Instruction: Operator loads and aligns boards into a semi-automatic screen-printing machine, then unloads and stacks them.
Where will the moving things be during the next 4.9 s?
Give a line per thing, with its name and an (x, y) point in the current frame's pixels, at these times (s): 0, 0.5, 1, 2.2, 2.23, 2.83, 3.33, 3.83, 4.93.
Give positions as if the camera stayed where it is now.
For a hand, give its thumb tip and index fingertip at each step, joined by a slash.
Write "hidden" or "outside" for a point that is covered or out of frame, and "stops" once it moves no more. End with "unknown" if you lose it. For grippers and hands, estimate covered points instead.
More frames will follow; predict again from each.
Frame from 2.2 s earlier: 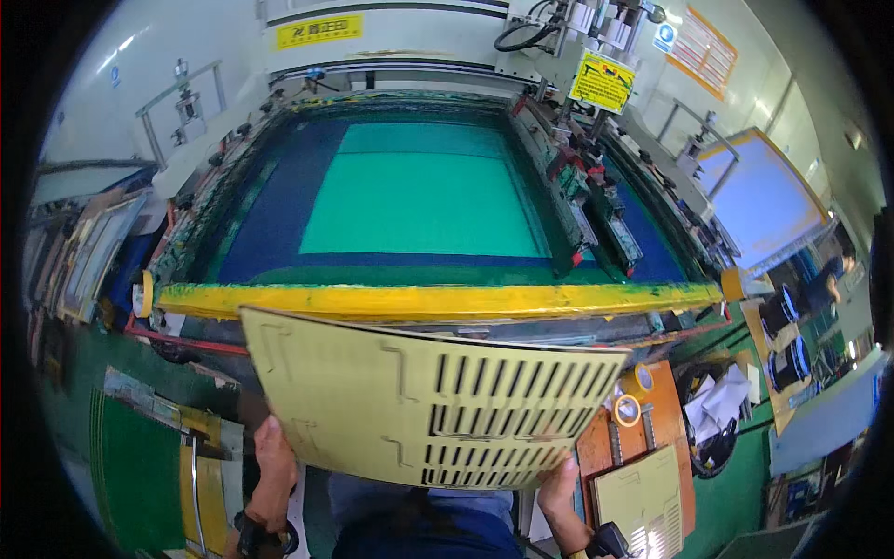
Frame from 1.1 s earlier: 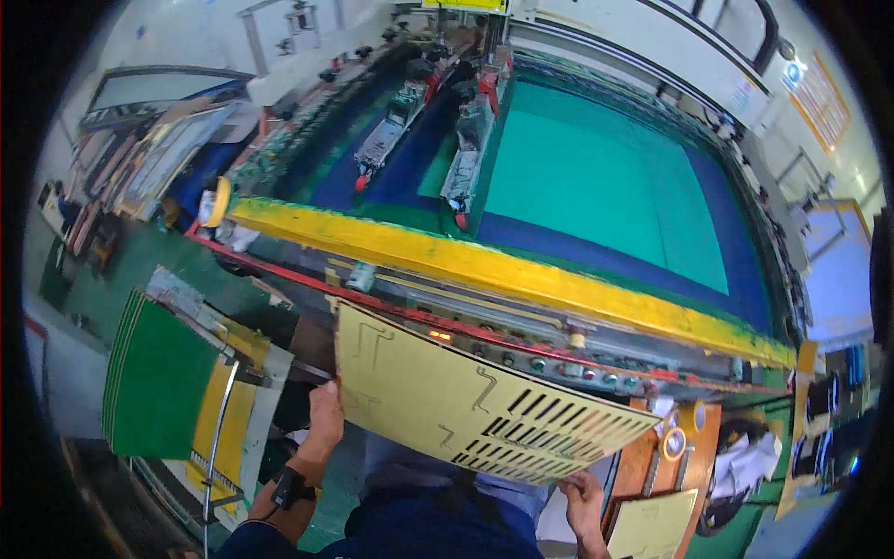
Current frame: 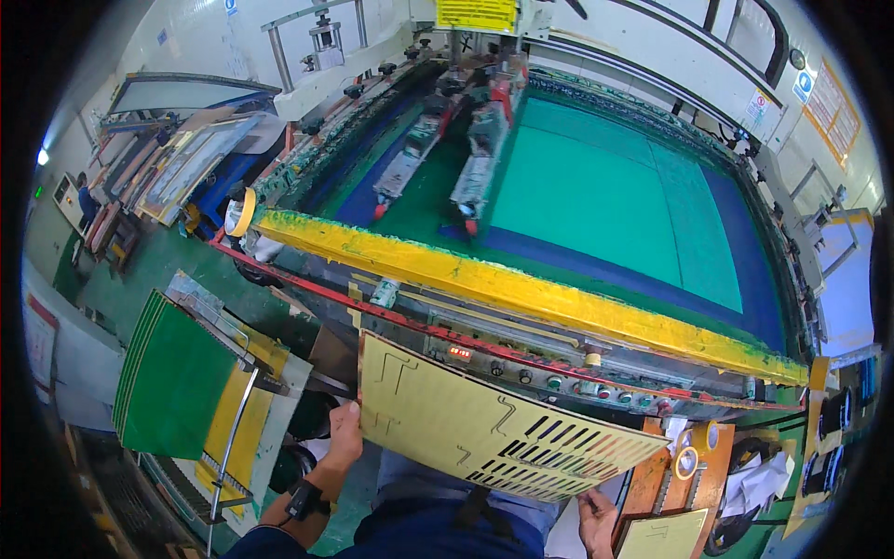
slotted circuit board panel, yellow or green-coated: (486, 430) (470, 445) (471, 441) (487, 418) (491, 416) (533, 404) (787, 366) (756, 282) (581, 205)
green-coated circuit board panel: hidden hidden hidden hidden hidden (558, 220) (558, 220) (563, 209) (273, 225)
left hand: (351, 406)/(369, 403) (341, 417)/(360, 414) (341, 412)/(359, 413) (349, 405)/(373, 412) (353, 405)/(372, 412) (368, 372)/(386, 368) (426, 187)/(426, 190) (439, 176)/(431, 179) (163, 272)/(172, 272)
right hand: (583, 501)/(581, 495) (582, 505)/(580, 496) (581, 500)/(580, 493) (597, 489)/(597, 482) (597, 490)/(598, 483) (633, 496)/(631, 491) (819, 454)/(821, 450) (814, 374)/(814, 369) (709, 250)/(702, 252)

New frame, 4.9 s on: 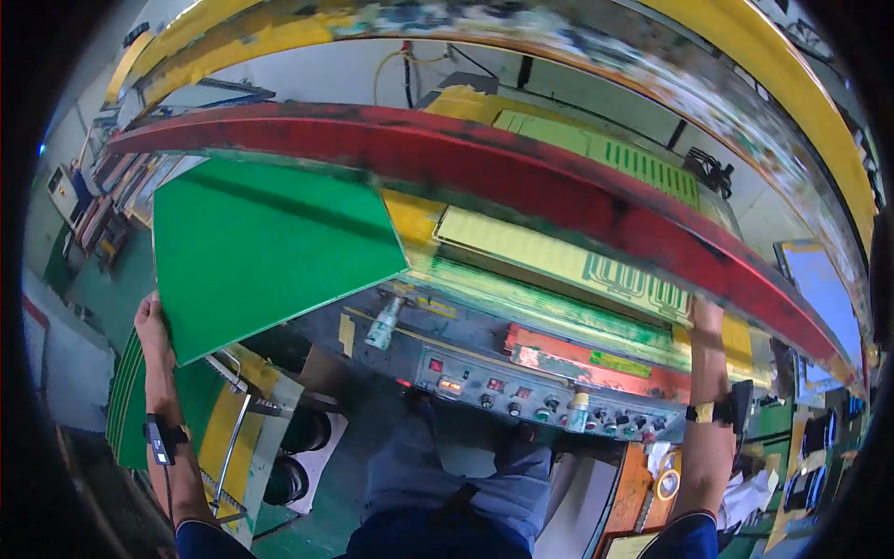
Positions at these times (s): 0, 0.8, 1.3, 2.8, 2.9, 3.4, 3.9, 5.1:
slotted circuit board panel, yellow or green-coated: (580, 231) (573, 256) (570, 262) (572, 257) (570, 258) (583, 274) (589, 230) (558, 217)
green-coated circuit board panel: (265, 252) (271, 241) (268, 245) (270, 245) (271, 246) (287, 239) (282, 237) (260, 239)
right hand: (705, 282)/(698, 283) (685, 291)/(679, 295) (686, 286)/(680, 294) (683, 282)/(682, 286) (683, 280)/(680, 282) (695, 297)/(693, 298) (671, 291)/(668, 297) (667, 265)/(670, 274)

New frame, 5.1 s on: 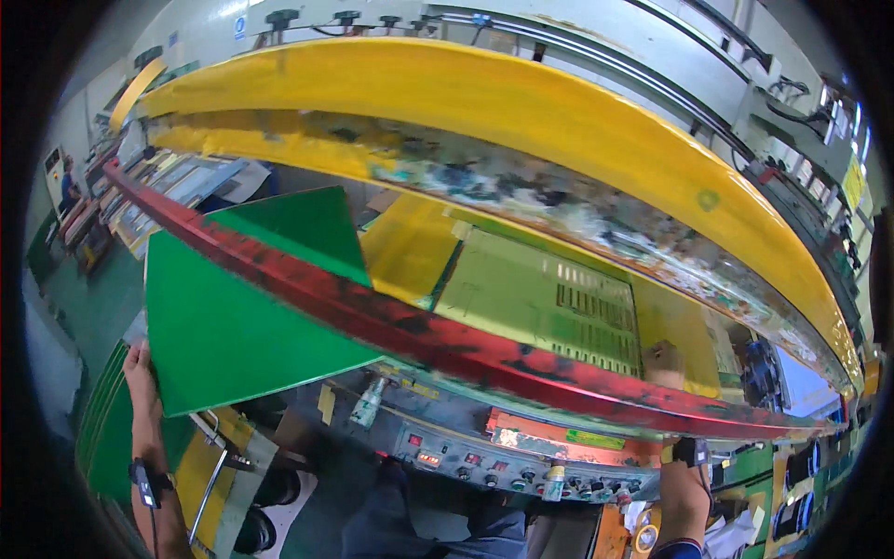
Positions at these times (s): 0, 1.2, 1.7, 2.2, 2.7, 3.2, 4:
slotted circuit board panel, yellow or green-coated: (542, 300) (492, 365) (492, 365) hidden hidden hidden hidden
green-coated circuit board panel: (254, 300) hidden (72, 424) (82, 413) (88, 410) (111, 440) (148, 430)
right hand: (645, 346)/(648, 353) (159, 410)/(161, 342) (153, 372)/(135, 329) (156, 367)/(133, 337) (178, 365)/(154, 336) (193, 381)/(186, 357) (507, 479)/(506, 471)

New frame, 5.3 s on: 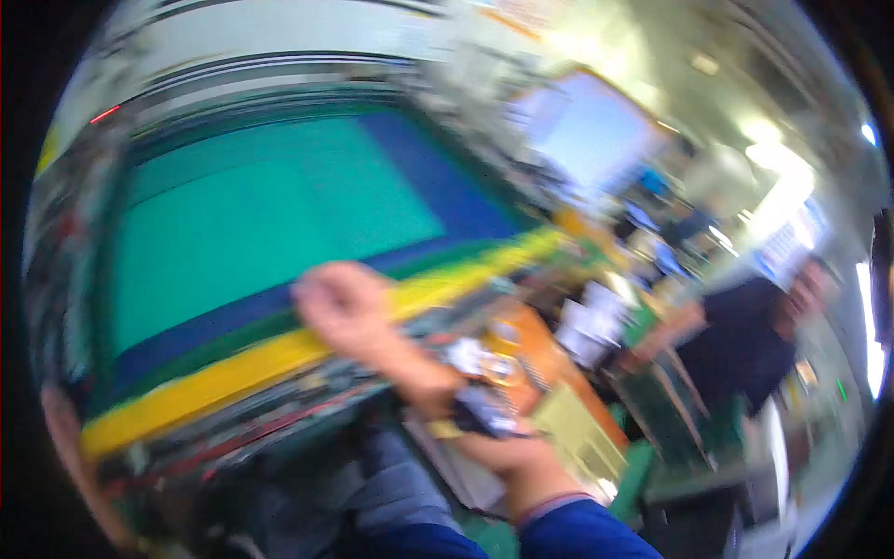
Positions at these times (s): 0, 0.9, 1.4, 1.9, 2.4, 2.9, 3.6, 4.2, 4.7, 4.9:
slotted circuit board panel, yellow or green-coated: hidden hidden hidden hidden hidden hidden hidden (193, 260) (123, 259) (102, 397)
right hand: (310, 290)/(312, 287) (306, 289)/(312, 289) (290, 287)/(298, 287) (318, 327)/(319, 324) (318, 396)/(291, 380) (335, 411)/(305, 392) (409, 308)/(405, 299) (381, 231)/(380, 237) (337, 179)/(318, 183) (382, 225)/(337, 232)

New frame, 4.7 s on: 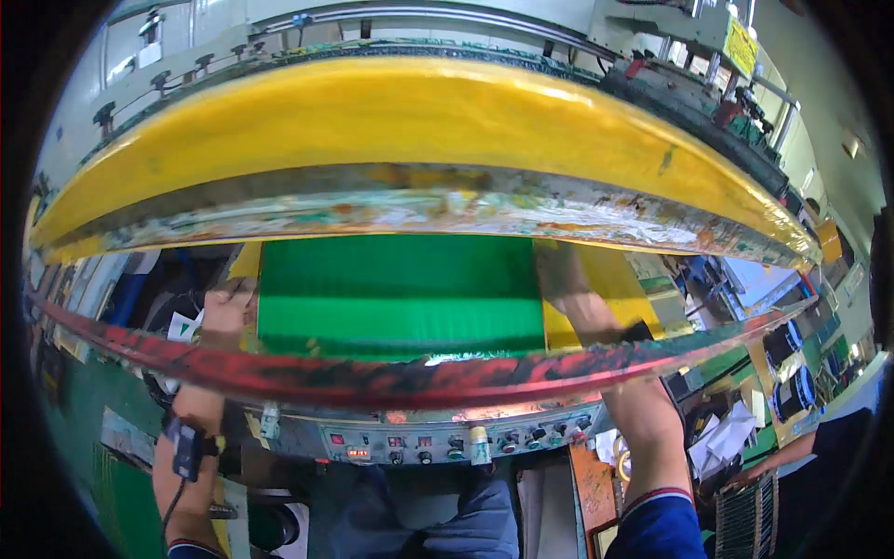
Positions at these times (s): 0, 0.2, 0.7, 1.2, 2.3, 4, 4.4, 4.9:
slotted circuit board panel, yellow or green-coated: (401, 296) (389, 346) (399, 430) (382, 463) (409, 264) (406, 274) stops
left hand: (248, 291)/(254, 292) (228, 359)/(239, 348) (211, 425)/(223, 401) (199, 455)/(189, 414) (311, 293)/(320, 260) (314, 299)/(322, 268) (306, 316)/(302, 289) (309, 314)/(306, 294)
right hand: (547, 239)/(524, 237) (595, 301)/(543, 294) (608, 399)/(535, 377) (561, 533)/(603, 465) (526, 277)/(535, 278) (513, 296)/(522, 284) stops

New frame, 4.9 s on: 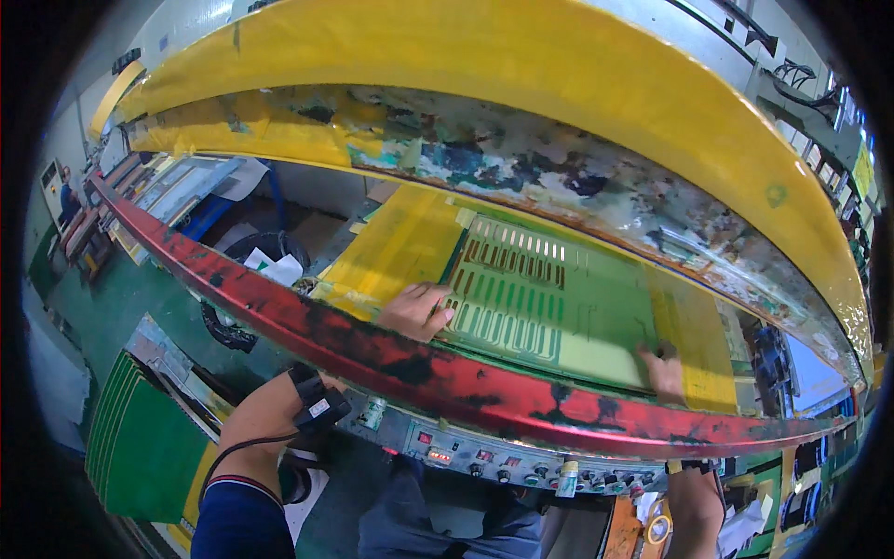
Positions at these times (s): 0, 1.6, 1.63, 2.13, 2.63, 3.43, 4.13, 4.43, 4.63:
slotted circuit board panel, yellow or green-coated: (553, 300) (585, 330) (585, 330) hidden hidden hidden hidden hidden hidden
pale yellow slotted circuit board panel: hidden outside outside outside outside (470, 509) (449, 522) stops
left hand: (449, 314)/(448, 290) (467, 531)/(475, 524) (470, 533)/(479, 525) (492, 536)/(500, 529) outside (340, 487)/(347, 471) (334, 494)/(343, 499) stops
right hand: (644, 351)/(652, 342) outside outside outside outside outside/(574, 547) outside stops

